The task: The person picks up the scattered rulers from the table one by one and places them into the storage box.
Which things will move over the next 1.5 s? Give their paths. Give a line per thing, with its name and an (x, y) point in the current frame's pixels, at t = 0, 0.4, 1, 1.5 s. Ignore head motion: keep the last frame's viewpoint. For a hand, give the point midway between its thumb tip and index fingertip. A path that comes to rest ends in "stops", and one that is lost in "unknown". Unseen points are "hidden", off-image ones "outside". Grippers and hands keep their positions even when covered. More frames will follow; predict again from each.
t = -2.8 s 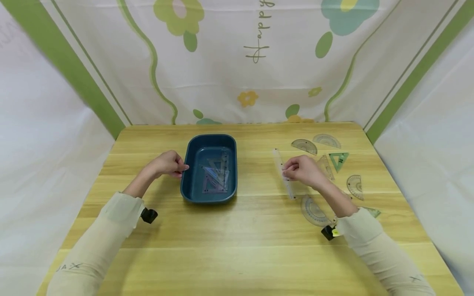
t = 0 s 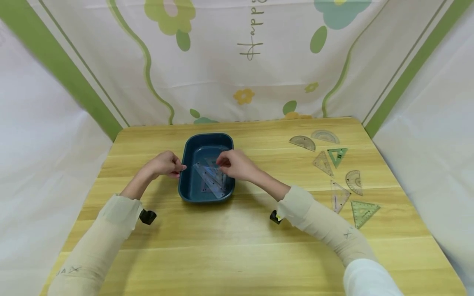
right hand: (218, 167) (237, 163) (274, 153) (289, 144)

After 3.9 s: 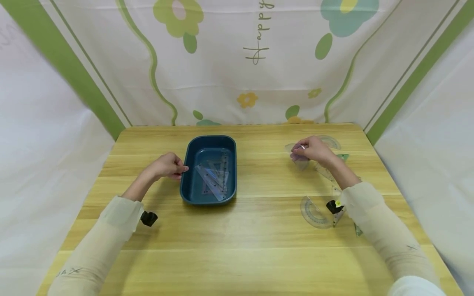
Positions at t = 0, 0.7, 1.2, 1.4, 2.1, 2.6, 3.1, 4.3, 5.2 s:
small clear protractor: (298, 156) (273, 171) (246, 176) (235, 175) (218, 180) (216, 185) stops
right hand: (294, 150) (271, 168) (244, 172) (235, 170) (213, 171) (232, 167) (268, 179) (310, 213) (308, 214)

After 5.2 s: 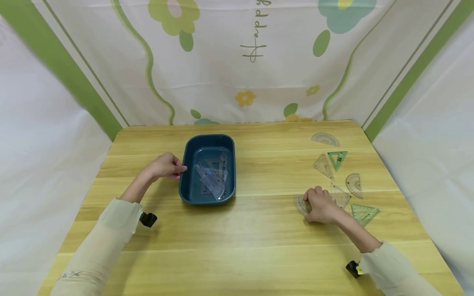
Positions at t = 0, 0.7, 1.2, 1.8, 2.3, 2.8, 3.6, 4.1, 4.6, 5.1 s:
large clear protractor: (306, 206) (305, 206) (307, 203) (297, 196) (284, 191) (269, 188) (235, 179) (218, 181) (205, 183) (205, 186)
right hand: (307, 212) (307, 210) (307, 208) (296, 198) (280, 192) (265, 189) (234, 181) (216, 178) (201, 182) (210, 173)

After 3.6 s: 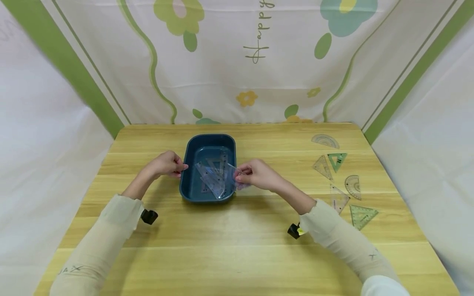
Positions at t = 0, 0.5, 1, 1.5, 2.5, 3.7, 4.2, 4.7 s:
large clear protractor: (236, 178) (219, 180) (206, 182) stops
right hand: (235, 180) (217, 177) (202, 181) (211, 172) (260, 164) (316, 161) (320, 168) (320, 165)

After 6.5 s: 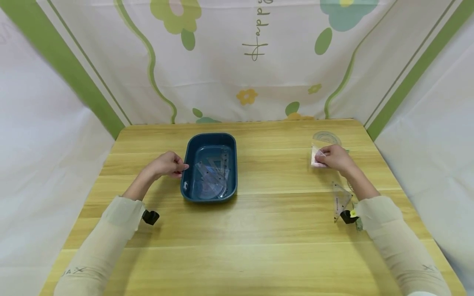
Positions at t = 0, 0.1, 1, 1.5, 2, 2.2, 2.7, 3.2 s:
small clear triangle ruler: (318, 158) (317, 158) (295, 160) (276, 159) (259, 157) (250, 156) (225, 152) (214, 156)
right hand: (319, 155) (318, 155) (294, 159) (273, 157) (254, 156) (246, 155) (225, 150) (211, 153)

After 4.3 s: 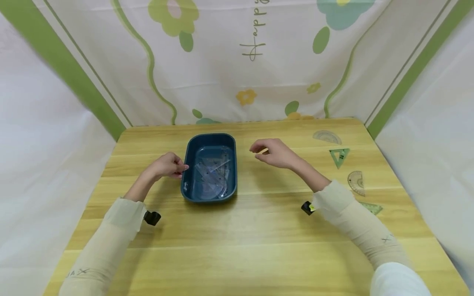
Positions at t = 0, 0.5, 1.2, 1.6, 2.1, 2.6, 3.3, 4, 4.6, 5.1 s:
long pinkish clear set square: hidden (340, 203) (340, 203) (340, 200) (337, 199) (331, 195) (322, 182) (314, 178) (290, 176) (264, 169)
right hand: (252, 154) (282, 164) (328, 186) (340, 198) (336, 201) (338, 198) (331, 184) (323, 181) (297, 176) (273, 169)

